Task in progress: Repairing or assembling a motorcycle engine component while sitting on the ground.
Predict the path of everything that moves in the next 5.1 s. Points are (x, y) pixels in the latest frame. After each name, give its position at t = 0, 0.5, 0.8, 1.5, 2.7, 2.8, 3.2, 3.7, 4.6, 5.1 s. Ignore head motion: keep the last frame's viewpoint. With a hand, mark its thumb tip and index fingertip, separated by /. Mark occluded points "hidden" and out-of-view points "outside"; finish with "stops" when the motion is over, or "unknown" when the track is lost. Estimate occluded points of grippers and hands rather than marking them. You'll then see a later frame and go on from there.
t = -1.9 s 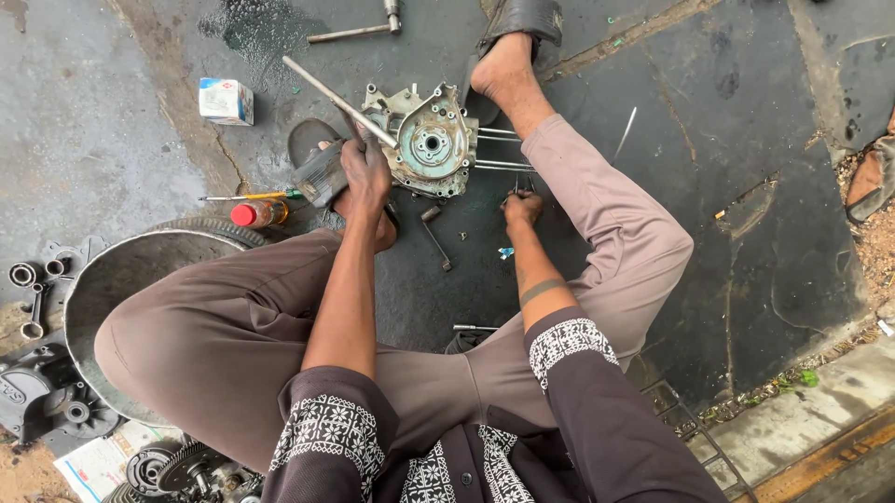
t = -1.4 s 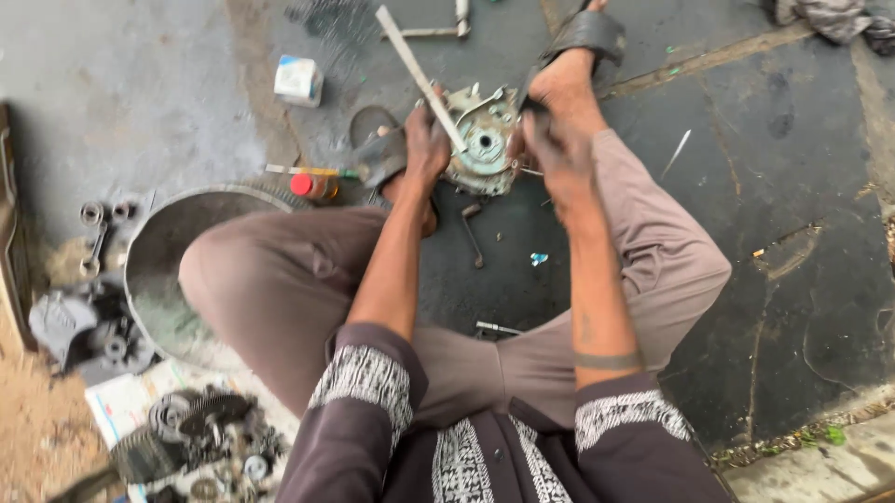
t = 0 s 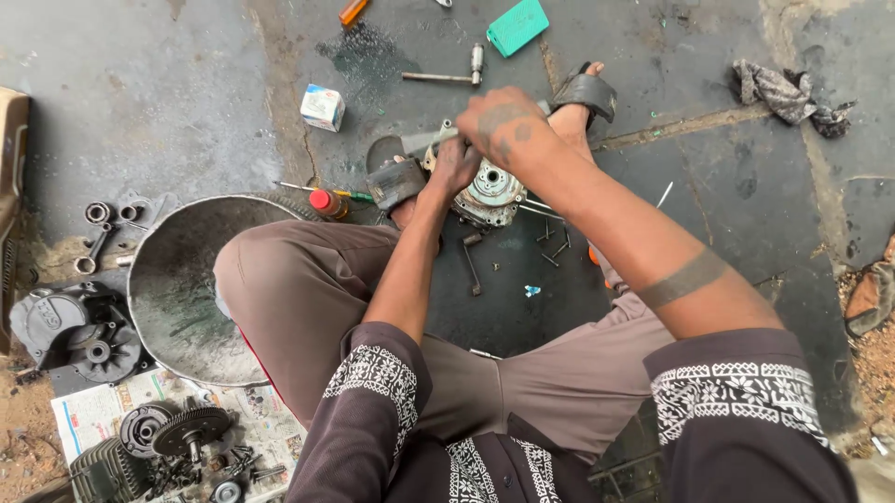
long T-handle socket wrench: (461, 136) (467, 109) (473, 121) (464, 115) (479, 137) (476, 126) (466, 133) (468, 126) (461, 117) (479, 114)
left hand: (474, 142)/(471, 145) (472, 140)/(472, 133) (474, 131)/(472, 132) (472, 153)/(470, 143) (477, 139)/(476, 132) (475, 139)/(474, 130) (476, 125)/(470, 136) (476, 129)/(475, 126) (472, 136)/(468, 132) (484, 138)/(475, 126)
right hand: (477, 131)/(482, 131) (474, 134)/(485, 116) (486, 108)/(471, 93) (475, 114)/(474, 114) (464, 123)/(503, 126) (473, 139)/(491, 114) (476, 105)/(502, 114) (472, 122)/(476, 106) (468, 136)/(463, 135) (470, 116)/(491, 89)

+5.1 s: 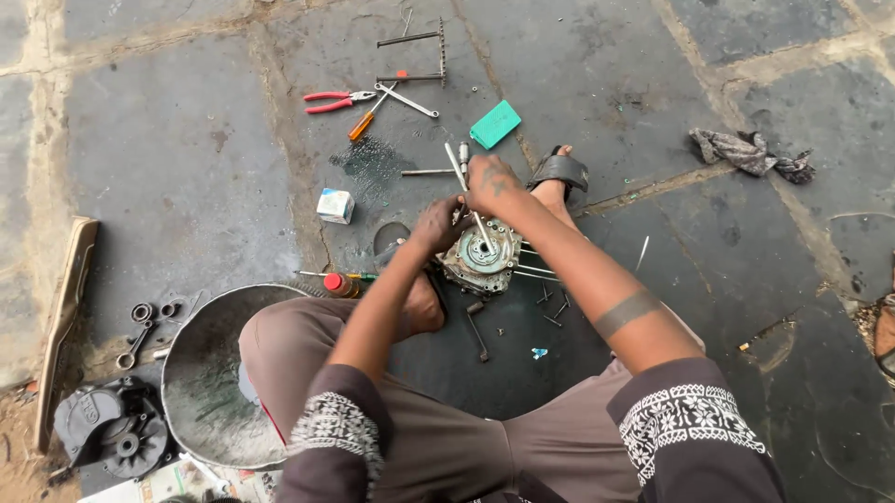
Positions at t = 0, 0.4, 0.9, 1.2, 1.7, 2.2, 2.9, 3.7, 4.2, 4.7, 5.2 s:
long T-handle socket wrench: (467, 198) (454, 206) (456, 196) (463, 204) (465, 205) (462, 208) (463, 201) (461, 204) (459, 214) (456, 204) (458, 206)
left hand: (474, 217)/(467, 209) (454, 214)/(454, 210) (462, 218)/(461, 212) (458, 218)/(461, 211) (461, 223)/(465, 214) (462, 225)/(460, 218) (460, 226)/(458, 222) stops
right hand: (459, 200)/(475, 178) (457, 196)/(457, 195) (471, 197)/(467, 192) (453, 193)/(485, 190) (466, 197)/(462, 187) (461, 197)/(458, 196) (454, 204)/(462, 178) (459, 212)/(470, 197) (450, 205)/(478, 209) (446, 184)/(474, 174) (460, 199)/(452, 195)

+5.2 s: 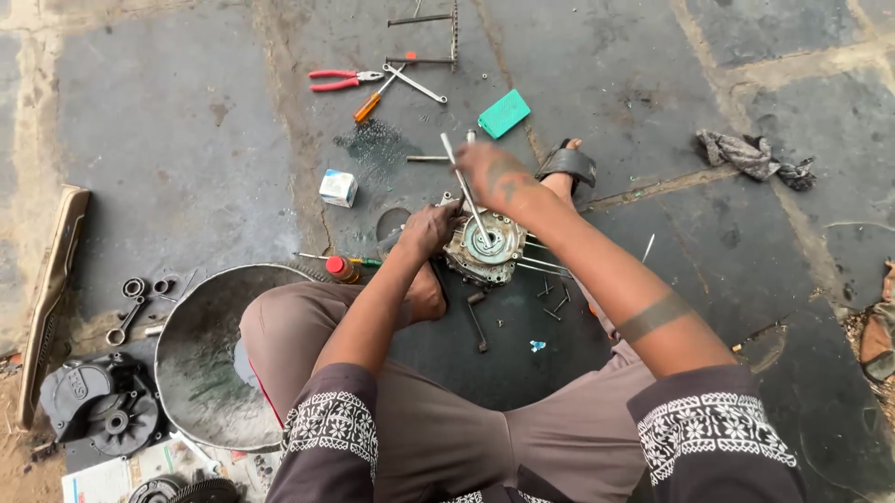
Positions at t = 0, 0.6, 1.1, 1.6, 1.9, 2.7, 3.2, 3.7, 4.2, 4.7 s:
long T-handle socket wrench: (466, 191) (464, 187) (468, 196) (468, 199) (469, 189) (469, 194) (465, 188) (472, 177) (420, 138) (428, 154)
left hand: (462, 217)/(458, 210) (461, 217)/(457, 211) (463, 218)/(461, 208) (465, 220)/(461, 211) (465, 217)/(464, 207) (461, 217)/(464, 211) (463, 217)/(461, 208) (471, 201)/(464, 203) (444, 157)/(439, 162) (451, 171)/(445, 175)
right hand: (470, 183)/(462, 179) (465, 179)/(463, 174) (467, 185)/(468, 183) (469, 191)/(468, 192) (463, 188)/(477, 172) (478, 183)/(476, 183) (474, 191)/(469, 185) (476, 266)/(479, 253) (455, 271)/(456, 260) (549, 308)/(546, 309)

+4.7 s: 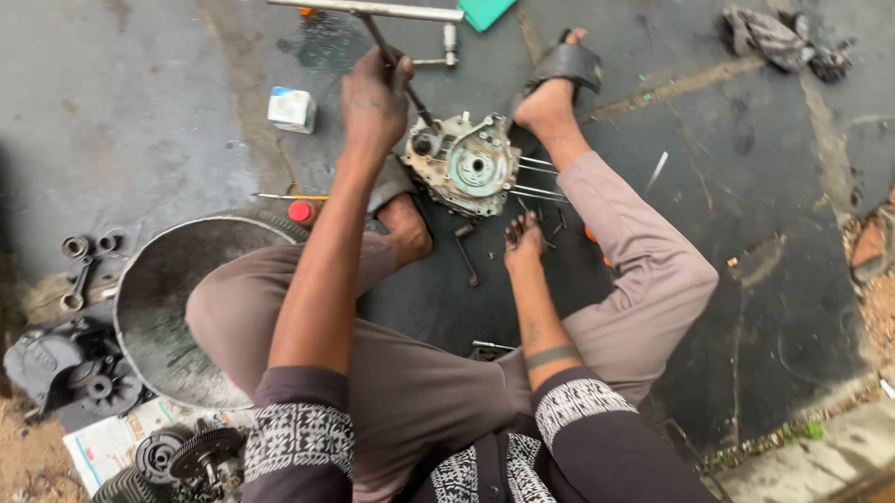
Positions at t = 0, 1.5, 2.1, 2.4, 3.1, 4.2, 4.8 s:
long T-handle socket wrench: (375, 31) (444, 49) (451, 32) (451, 32) (429, 59) (398, 60) (384, 31)
silver engine crankcase with long studs: (463, 163) (463, 163) (469, 159) (469, 154) (467, 163) (418, 237) (400, 194)
left hand: (407, 57)/(401, 62) (444, 82)/(447, 74) (449, 154)/(428, 109) (452, 158)/(434, 112) (461, 142)/(445, 113) (423, 177)/(411, 127) (412, 173)/(403, 128)
right hand: (529, 212)/(525, 214) (428, 54)/(437, 52) (430, 17)/(431, 21) (430, 18)/(430, 23) (407, 48)/(413, 32) (407, 51)/outside (406, 36)/outside

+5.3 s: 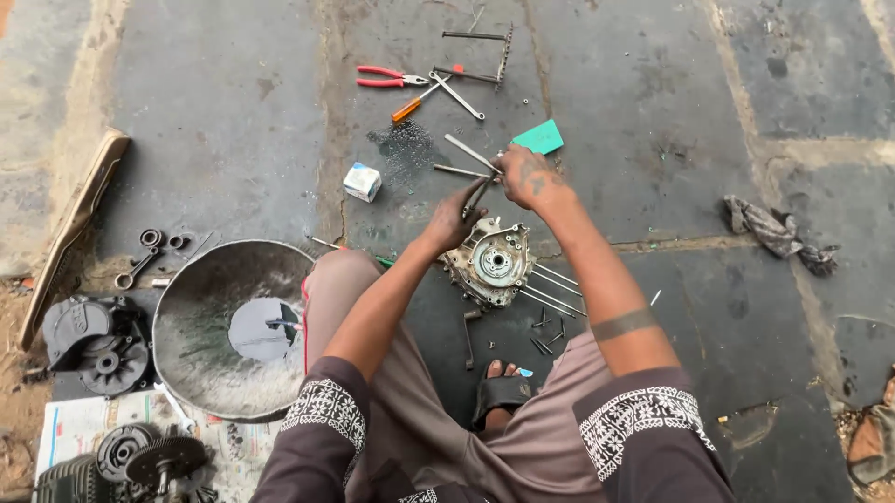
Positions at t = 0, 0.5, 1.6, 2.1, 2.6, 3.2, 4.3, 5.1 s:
long T-handle socket wrench: (494, 173) (501, 180) (488, 192) (495, 179) (491, 166) (489, 172) (491, 180) (498, 184)
left hand: (483, 208)/(477, 180) (493, 196)/(496, 187) (487, 200)/(488, 192) (488, 194)/(487, 186) (489, 185)/(488, 175) (489, 188)/(486, 182) (488, 193)/(486, 187) (492, 202)/(490, 197)
right hand: (504, 180)/(492, 167) (504, 157)/(517, 163) (494, 186)/(491, 180) (488, 185)/(502, 177) (494, 148)/(514, 165) (498, 162)/(497, 155) (497, 175)/(491, 171) (492, 182)/(507, 166)

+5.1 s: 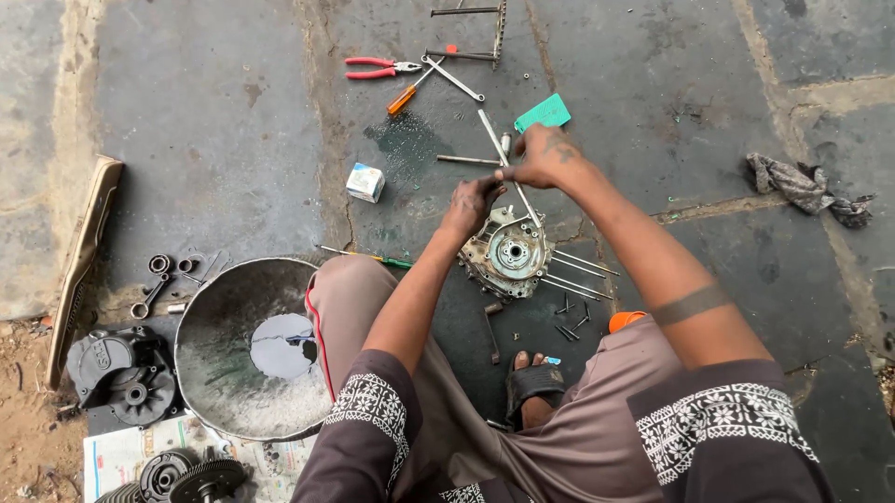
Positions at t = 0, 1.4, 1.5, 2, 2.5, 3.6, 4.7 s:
long T-handle socket wrench: (508, 169) (499, 171) (499, 165) (496, 162) (496, 160) (496, 153) (501, 162)
right hand: (502, 168)/(515, 148) (507, 163)/(509, 164) (506, 161)/(503, 155) (507, 158)/(506, 158) (497, 170)/(500, 160) (494, 133)/(514, 153) (504, 165)/(503, 151)

